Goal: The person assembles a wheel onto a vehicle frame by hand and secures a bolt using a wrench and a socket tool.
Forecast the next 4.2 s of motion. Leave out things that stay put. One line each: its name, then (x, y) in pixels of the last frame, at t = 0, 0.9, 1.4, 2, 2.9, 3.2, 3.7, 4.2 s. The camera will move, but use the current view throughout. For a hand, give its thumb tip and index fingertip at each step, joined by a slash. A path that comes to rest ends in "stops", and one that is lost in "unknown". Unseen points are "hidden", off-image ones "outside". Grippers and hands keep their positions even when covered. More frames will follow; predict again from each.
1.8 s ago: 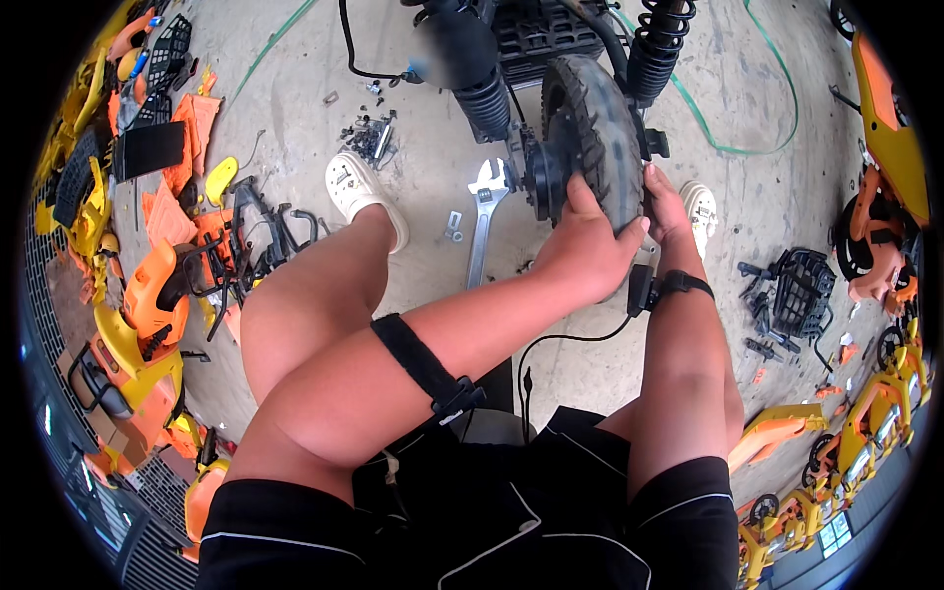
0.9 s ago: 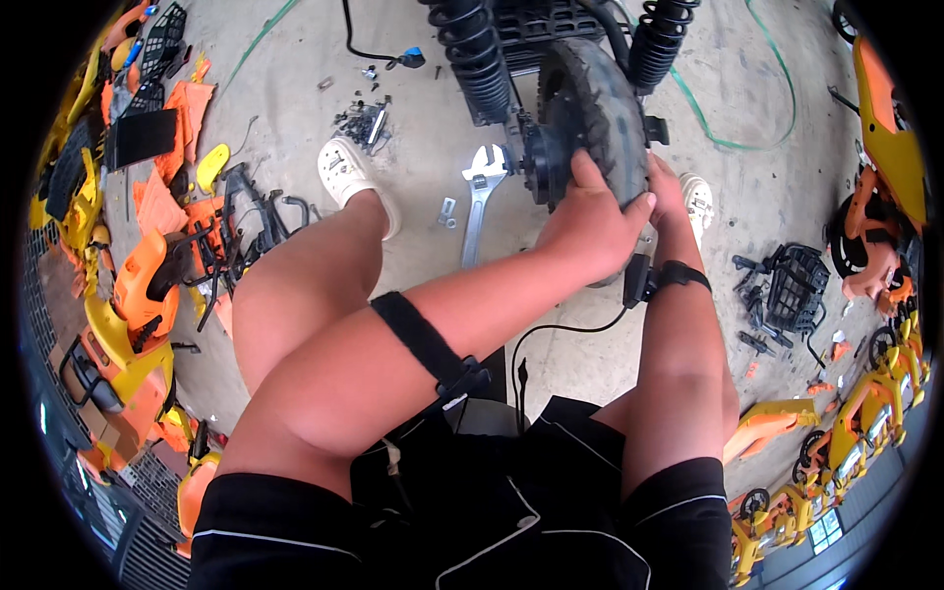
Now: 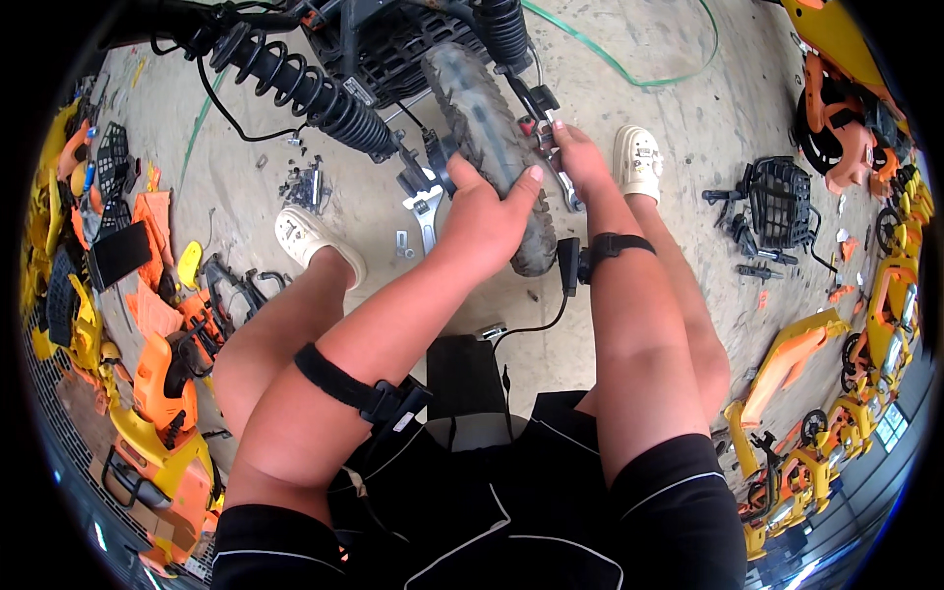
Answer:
left hand: (543, 166)/(473, 164) (535, 168)/(466, 162) (527, 176)/(480, 162) (487, 211)/(465, 200) (482, 188)/(466, 175) (461, 194)/(458, 180) (440, 193)/(442, 184) (453, 200)/(464, 180)
right hand: (556, 117)/(541, 133) (568, 113)/(567, 125) (587, 181)/(597, 149) (500, 206)/(543, 157) (484, 191)/(516, 160) (479, 182)/(515, 154) (483, 179)/(513, 151) (473, 178)/(509, 156)

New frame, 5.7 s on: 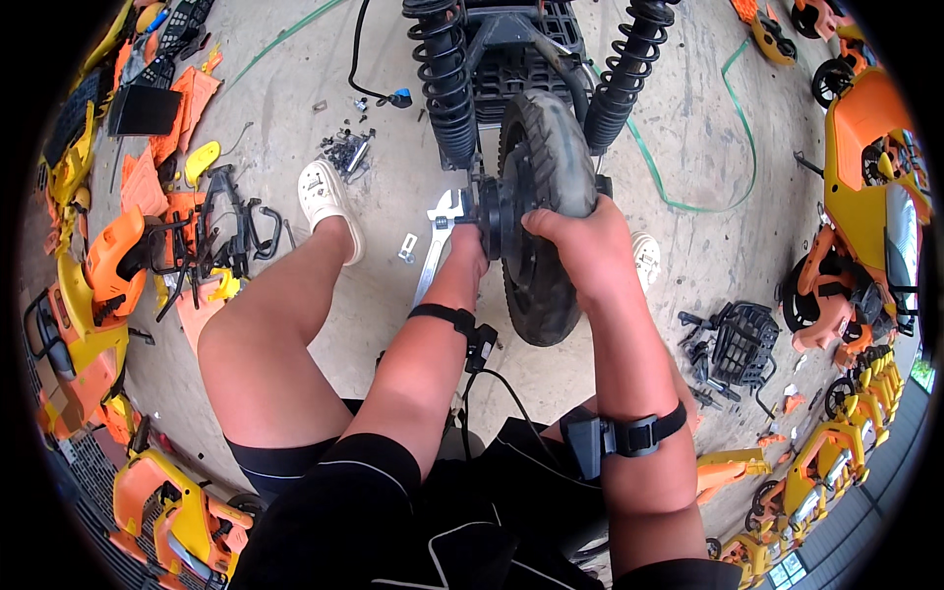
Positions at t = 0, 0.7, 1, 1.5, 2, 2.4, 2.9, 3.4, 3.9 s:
black wheel with hub motor: (541, 204) (544, 196) (547, 195) (550, 205) (551, 200) (561, 204) (559, 205) (557, 202) (554, 196)
left hand: (473, 206)/(491, 202) (481, 218)/(493, 208) (481, 214)/(493, 207) (489, 210)/(502, 205) (491, 208)/(505, 207) (500, 199)/(516, 203) (493, 199)/(511, 204) (491, 213)/(504, 209) (484, 216)/(495, 206)
right hand: (533, 217)/(559, 206) (530, 201)/(568, 196) (527, 187)/(563, 176) (539, 187)/(576, 180) (529, 167)/(563, 161) (541, 182)/(576, 172) (555, 228)/(595, 201) (538, 251)/(589, 221) (533, 211)/(581, 193)

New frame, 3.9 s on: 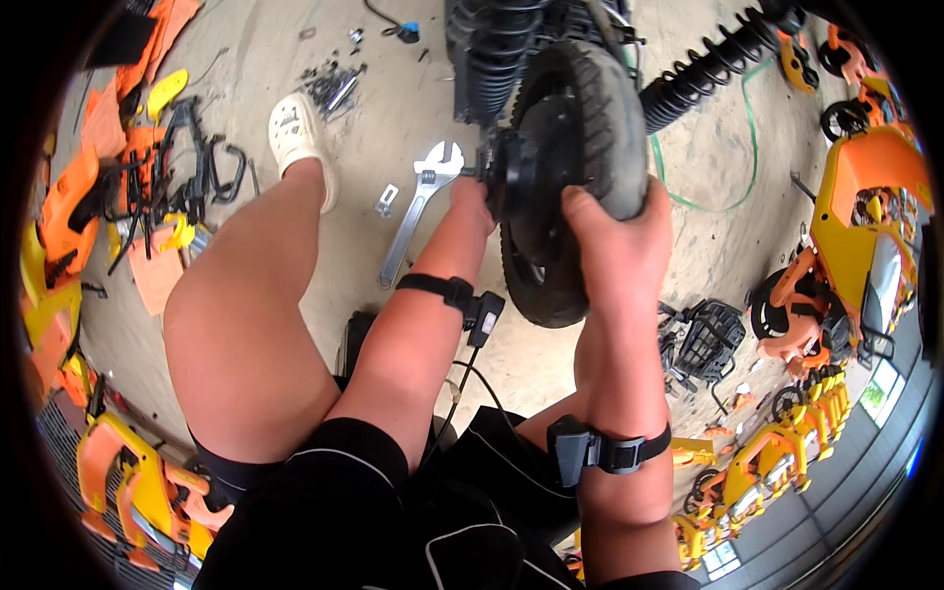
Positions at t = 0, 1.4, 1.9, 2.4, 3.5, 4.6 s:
black wheel with hub motor: (568, 170) (542, 146) (556, 161) (542, 127) (543, 141) (562, 170)
left hand: (475, 176)/(489, 167) (483, 152)/(500, 148) (457, 157)/(477, 151) (496, 131)/(525, 133) (468, 139)/(490, 136) (431, 133)/(417, 118)
right hand: (570, 193)/(616, 180) (548, 223)/(606, 192) (555, 208)/(614, 178) (546, 204)/(612, 174) (546, 209)/(612, 179) (562, 203)/(624, 178)

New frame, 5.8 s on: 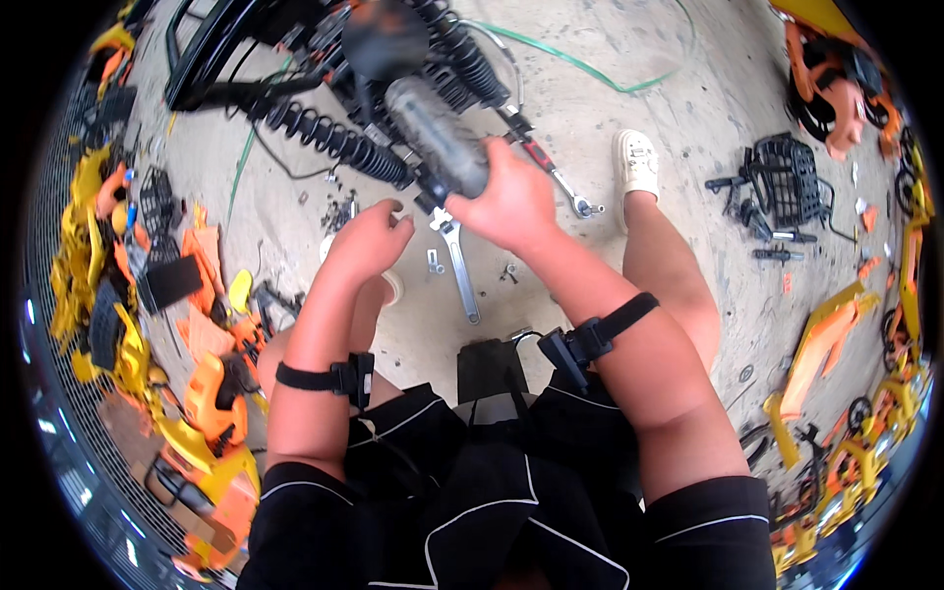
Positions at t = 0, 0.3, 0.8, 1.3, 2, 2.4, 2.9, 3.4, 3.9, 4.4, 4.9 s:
black wheel with hub motor: (440, 145) (456, 145) (454, 146) (458, 161) (463, 171) (465, 167) (460, 168) (459, 169) (457, 164) (460, 162) (462, 171)
small silver axle nut: (440, 268) (440, 268) (440, 268) (440, 268) (440, 268) (440, 268) (440, 268) (445, 257) (452, 244) (460, 228) (433, 224)
left hand: (410, 218)/(396, 205) (418, 214)/(397, 193) (415, 177)/(421, 181) (434, 224)/(442, 216) (435, 249)/(438, 243) (445, 255)/(449, 258) (451, 281)/(447, 285) (443, 270)/(450, 283) (448, 273)/(446, 271) (462, 232)/(462, 226) (435, 224)/(434, 219)
right hand: (456, 201)/(487, 151) (453, 204)/(480, 152) (444, 202)/(475, 159) (462, 194)/(499, 140) (461, 188)/(501, 131) (464, 187)/(499, 127) (461, 187)/(494, 133) (454, 190)/(484, 138) (454, 189)/(487, 136) (463, 192)/(493, 133) (462, 189)/(483, 141)

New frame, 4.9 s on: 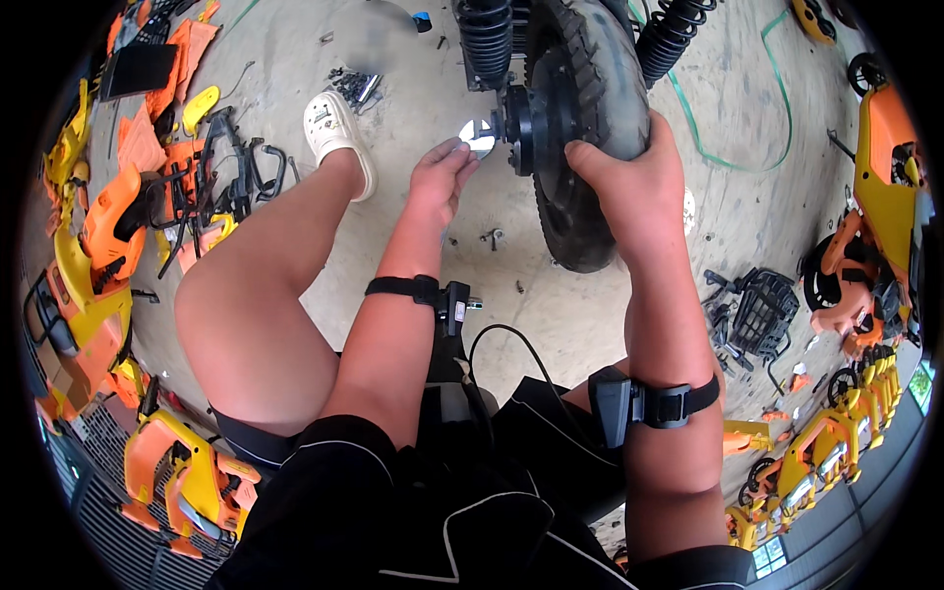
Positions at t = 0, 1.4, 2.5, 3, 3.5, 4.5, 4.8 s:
black wheel with hub motor: (581, 125) (586, 130) (577, 144) (575, 142) (578, 146) (576, 156) (578, 155)
small silver axle nut: (466, 146) (485, 135) (492, 153) (493, 154) (494, 152) stops
left hand: (464, 147)/(460, 140) (488, 142)/(482, 132) (494, 159)/(489, 149) (487, 150)/(492, 152) (488, 152)/(494, 151) (478, 137)/(484, 146) (479, 141)/(482, 141)
right hand: (576, 146)/(619, 114) (581, 149)/(622, 117) (577, 161)/(617, 119) (569, 167)/(610, 132) (572, 161)/(605, 127) (577, 153)/(611, 135) (566, 154)/(599, 134)

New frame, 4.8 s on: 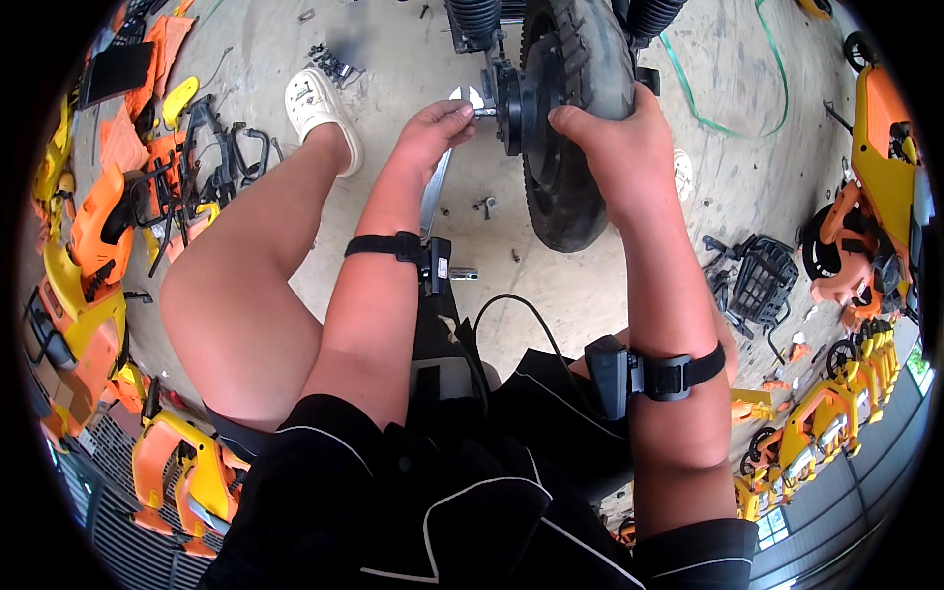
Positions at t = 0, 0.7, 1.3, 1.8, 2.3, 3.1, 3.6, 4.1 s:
black wheel with hub motor: (572, 112) (572, 113) (578, 108) (569, 102) (565, 104) (567, 87) (566, 94) (552, 78)
left hand: (467, 106)/(470, 107) (487, 112)/(491, 116) (486, 110)/(491, 115) (488, 114)/(495, 110) (484, 113)/(500, 116) (477, 108)/(502, 100) (477, 113)/(501, 106) (480, 107)/(500, 98)
right hand: (560, 110)/(593, 91) (556, 114)/(594, 96) (563, 113)/(613, 91) (564, 116)/(610, 93) (568, 114)/(615, 96) (575, 89)/(614, 78) (578, 107)/(625, 88) (567, 84)/(616, 65)

